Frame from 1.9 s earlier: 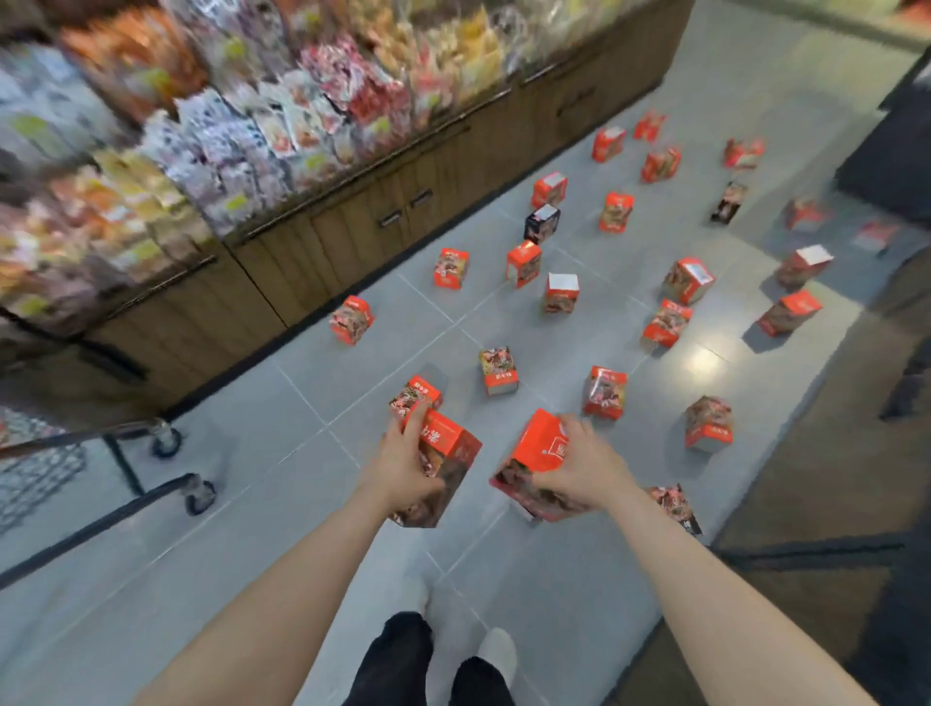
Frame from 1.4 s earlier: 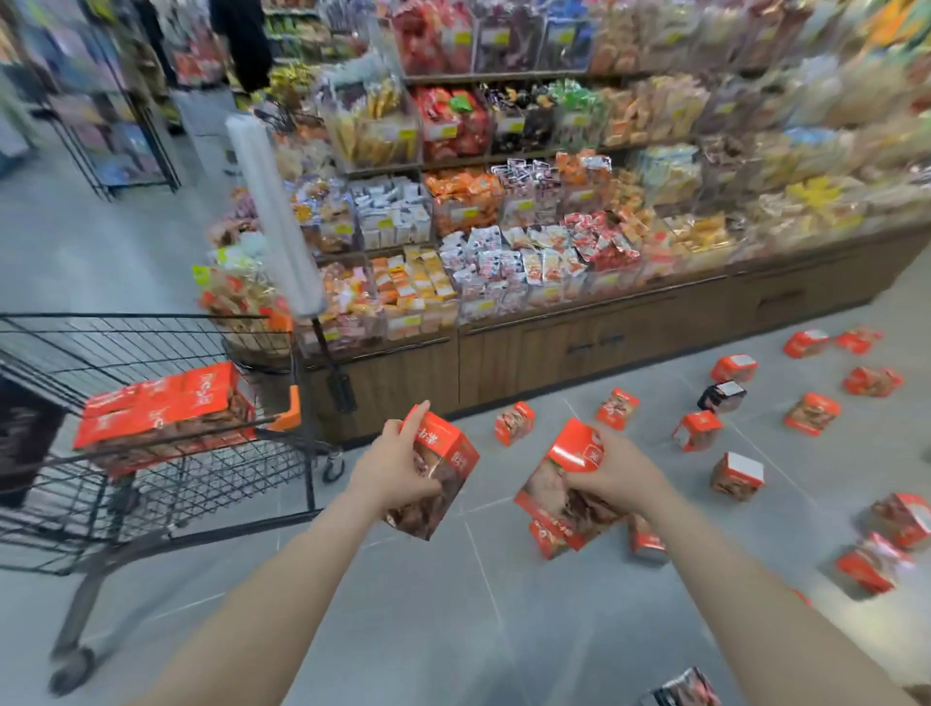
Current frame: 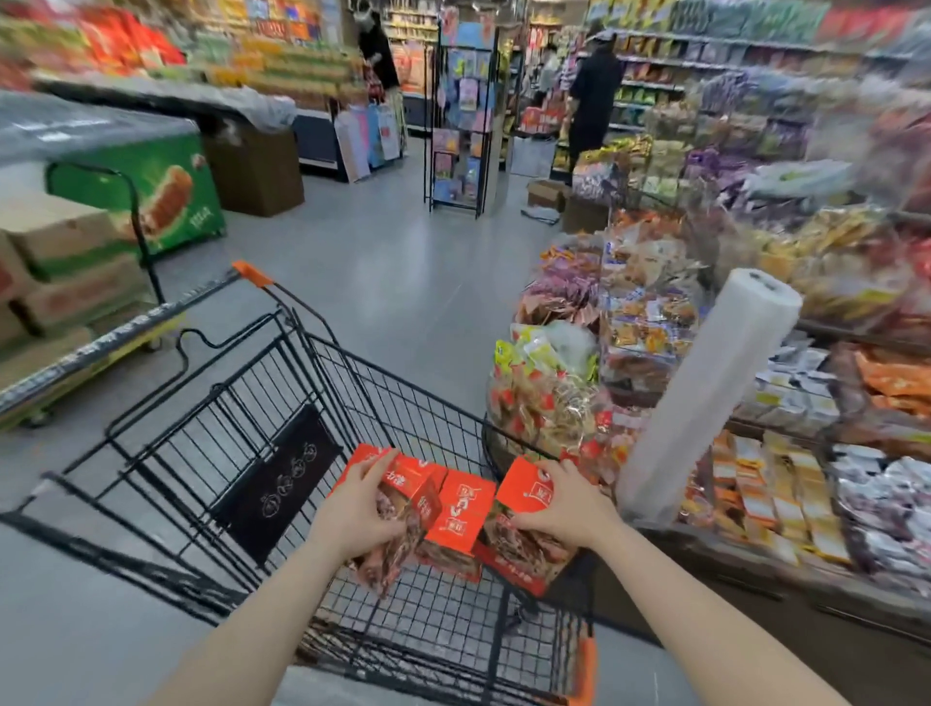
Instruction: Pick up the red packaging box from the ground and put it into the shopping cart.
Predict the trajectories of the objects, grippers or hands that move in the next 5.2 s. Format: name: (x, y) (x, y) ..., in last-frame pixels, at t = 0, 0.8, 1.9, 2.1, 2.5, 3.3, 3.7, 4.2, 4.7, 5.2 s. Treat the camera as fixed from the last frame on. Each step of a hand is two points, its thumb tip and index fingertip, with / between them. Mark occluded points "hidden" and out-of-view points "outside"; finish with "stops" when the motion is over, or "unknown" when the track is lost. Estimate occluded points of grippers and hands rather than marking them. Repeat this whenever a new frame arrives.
red packaging box: (393, 521) (338, 525) (368, 484) (378, 458) (375, 466) (347, 541) (344, 532) (346, 538) (348, 531) hidden
red packaging box: (529, 524) (445, 546) (379, 507) (379, 507) (379, 507) (401, 547) (379, 537) (378, 542) (380, 526) (391, 535)
left hand: (414, 521)/(396, 443) (340, 536)/(364, 477) (358, 507)/(386, 449) (362, 475)/(379, 419) (351, 475)/(371, 426) (321, 579)/(341, 523) (325, 550)/(347, 513) (324, 554)/(348, 519) (337, 550)/(356, 509) (511, 511)/(528, 472)
right hand: (505, 520)/(533, 462) (419, 557)/(463, 521) (362, 510)/(395, 440) (381, 487)/(407, 434) (396, 507)/(435, 453) (409, 582)/(426, 536) (393, 593)/(400, 560) (391, 586)/(407, 539) (386, 575)/(410, 521) (573, 583)/(604, 538)

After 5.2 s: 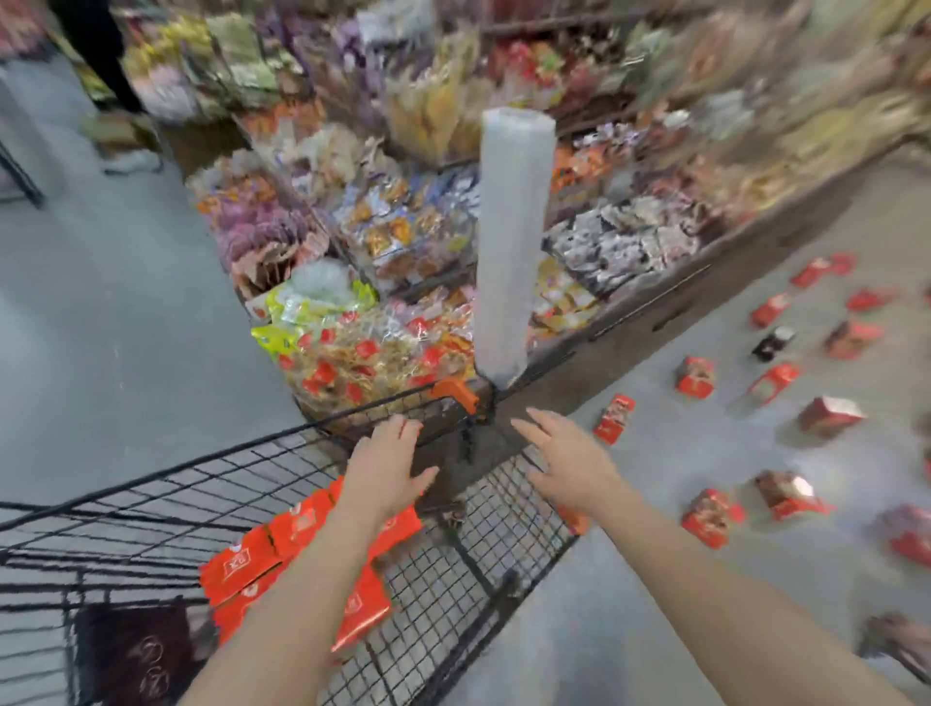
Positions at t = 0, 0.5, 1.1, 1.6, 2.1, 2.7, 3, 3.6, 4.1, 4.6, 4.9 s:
black packaging box: hidden (895, 657) (895, 657) (895, 657) (895, 657) (889, 642) (866, 567) (796, 524) (863, 419) outside outside
red packaging box: hidden (710, 521) (710, 521) (710, 521) (710, 521) (710, 521) (710, 521) (716, 506) (762, 417) (868, 434) (878, 505)
left hand: (439, 465)/(418, 423) (908, 446)/(891, 391) outside outside (925, 516)/(914, 502) (798, 531)/(784, 520) (768, 512)/(737, 502) (738, 523)/(702, 494) (798, 435)/(749, 407) outside/(852, 419) outside/(863, 498)
right hand: (526, 464)/(515, 414) outside outside outside outside (885, 616)/(903, 620) (858, 547)/(862, 541) (786, 516)/(786, 501) (856, 415)/(843, 394) outside outside/(920, 383)

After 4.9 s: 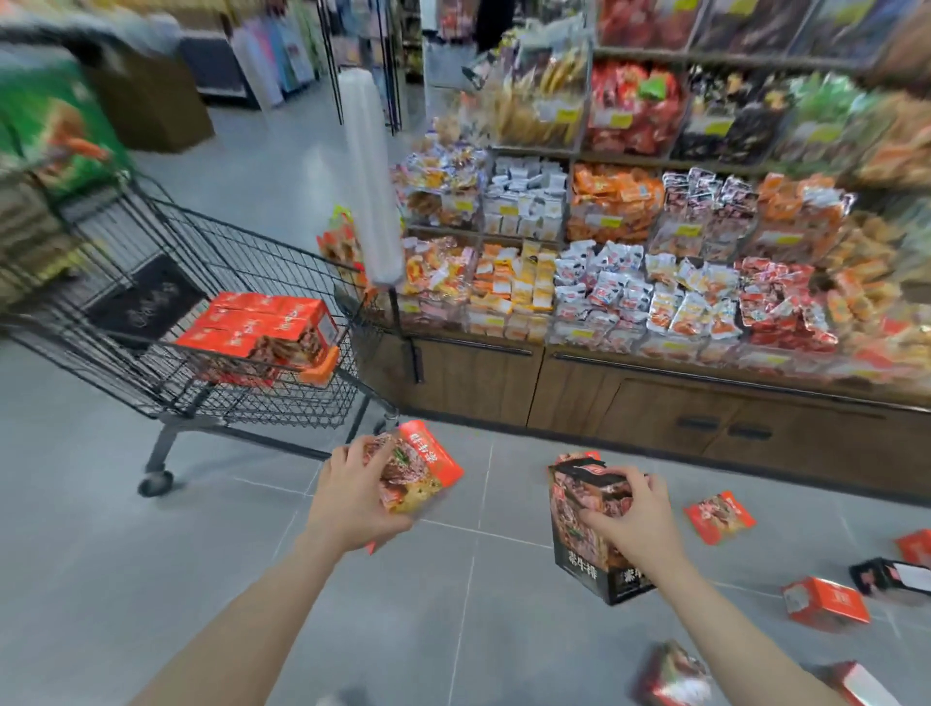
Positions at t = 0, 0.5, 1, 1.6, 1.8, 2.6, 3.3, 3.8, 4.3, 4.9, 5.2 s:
black packaging box: (598, 530) (372, 440) (289, 325) (287, 321) (280, 334) (283, 365) (297, 363) stops
red packaging box: (412, 470) (195, 417) (155, 308) (167, 280) (168, 296) (174, 327) (175, 295) (151, 304) (156, 343) stops
left hand: (417, 516)/(392, 442) (191, 456)/(180, 396) (163, 333)/(146, 294) (173, 294)/(164, 274) (170, 308)/(171, 292) (164, 334)/(176, 325) (159, 315)/(187, 294) (72, 291)/(78, 298) (73, 317)/(78, 325) stops
right hand: (584, 517)/(602, 474) (351, 421)/(371, 384) (269, 309)/(276, 279) (265, 303)/(285, 283) (259, 318)/(288, 299) (270, 364)/(283, 338) (176, 315)/(207, 294) (167, 325)/(166, 300) (162, 367)/(181, 347) (174, 373)/(182, 357) (169, 372)/(180, 362)

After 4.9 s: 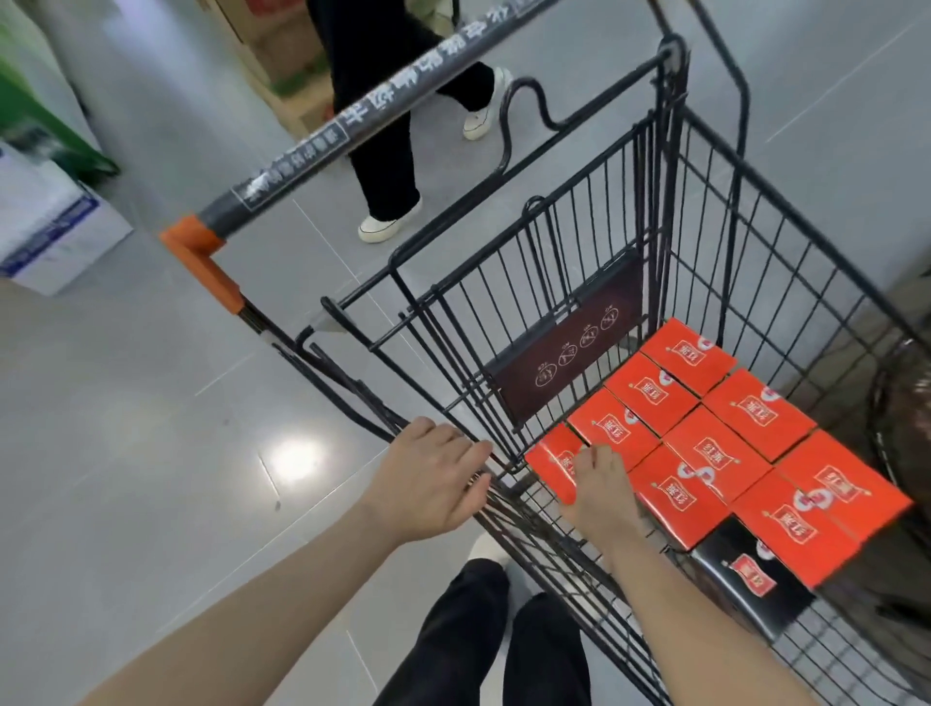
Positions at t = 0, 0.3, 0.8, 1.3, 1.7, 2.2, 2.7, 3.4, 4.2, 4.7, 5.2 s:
red packaging box: (561, 460) (563, 454) (583, 469) stops
left hand: (488, 465)/(479, 453) (487, 467)/(472, 462) (640, 343)/(652, 290) outside unknown
right hand: (557, 498)/(575, 458) (553, 496)/(568, 465) (745, 436)/(771, 386) unknown

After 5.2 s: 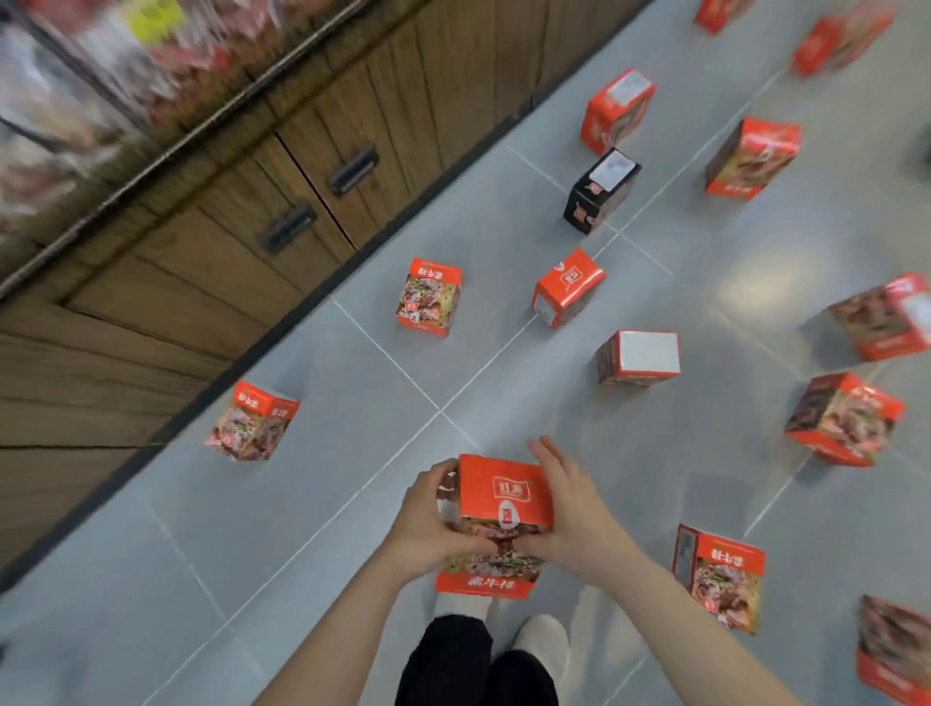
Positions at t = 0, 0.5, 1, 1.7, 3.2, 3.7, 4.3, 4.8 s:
red packaging box: (495, 524) (380, 494) (297, 414) (300, 418) hidden hidden hidden hidden
red packaging box: (253, 421) (253, 421) (253, 421) (214, 428) hidden hidden hidden hidden
left hand: (498, 552)/(468, 463) (302, 528)/(284, 454) (199, 449)/(185, 420) (202, 455)/(186, 422) unknown
right hand: (513, 541)/(528, 440) (376, 514)/(400, 436) (253, 430)/(331, 392) (281, 434)/(322, 393) unknown

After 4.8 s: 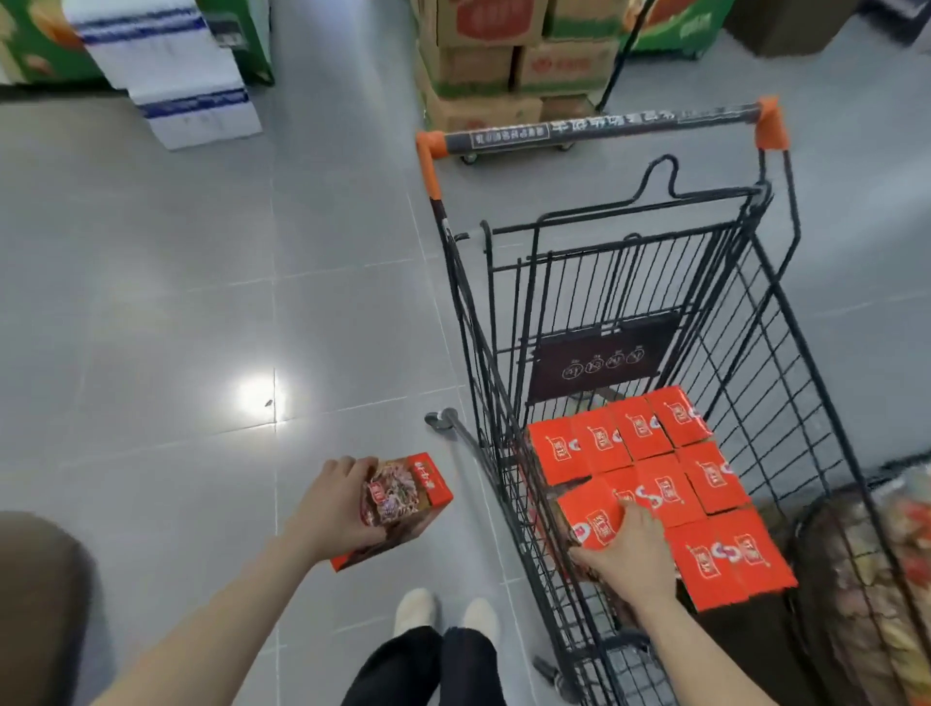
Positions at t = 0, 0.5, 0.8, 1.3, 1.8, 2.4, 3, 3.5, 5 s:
red packaging box: (394, 507) (412, 503) (403, 467) (394, 354) (535, 352) (721, 530) (618, 595) (604, 585) hidden
left hand: (393, 529)/(377, 458) (407, 530)/(383, 469) (397, 498)/(375, 421) (414, 374)/(406, 231) (496, 379)/(504, 266) (694, 538)/(753, 429) (574, 499)/(562, 477) (575, 499)/(572, 473) unknown
right hand: (567, 549)/(624, 503) (552, 525)/(608, 497) (565, 466)/(593, 427) (425, 394)/(431, 268) (560, 424)/(601, 330) (752, 582)/(775, 458) (612, 626)/(642, 563) (582, 613)/(625, 564) unknown

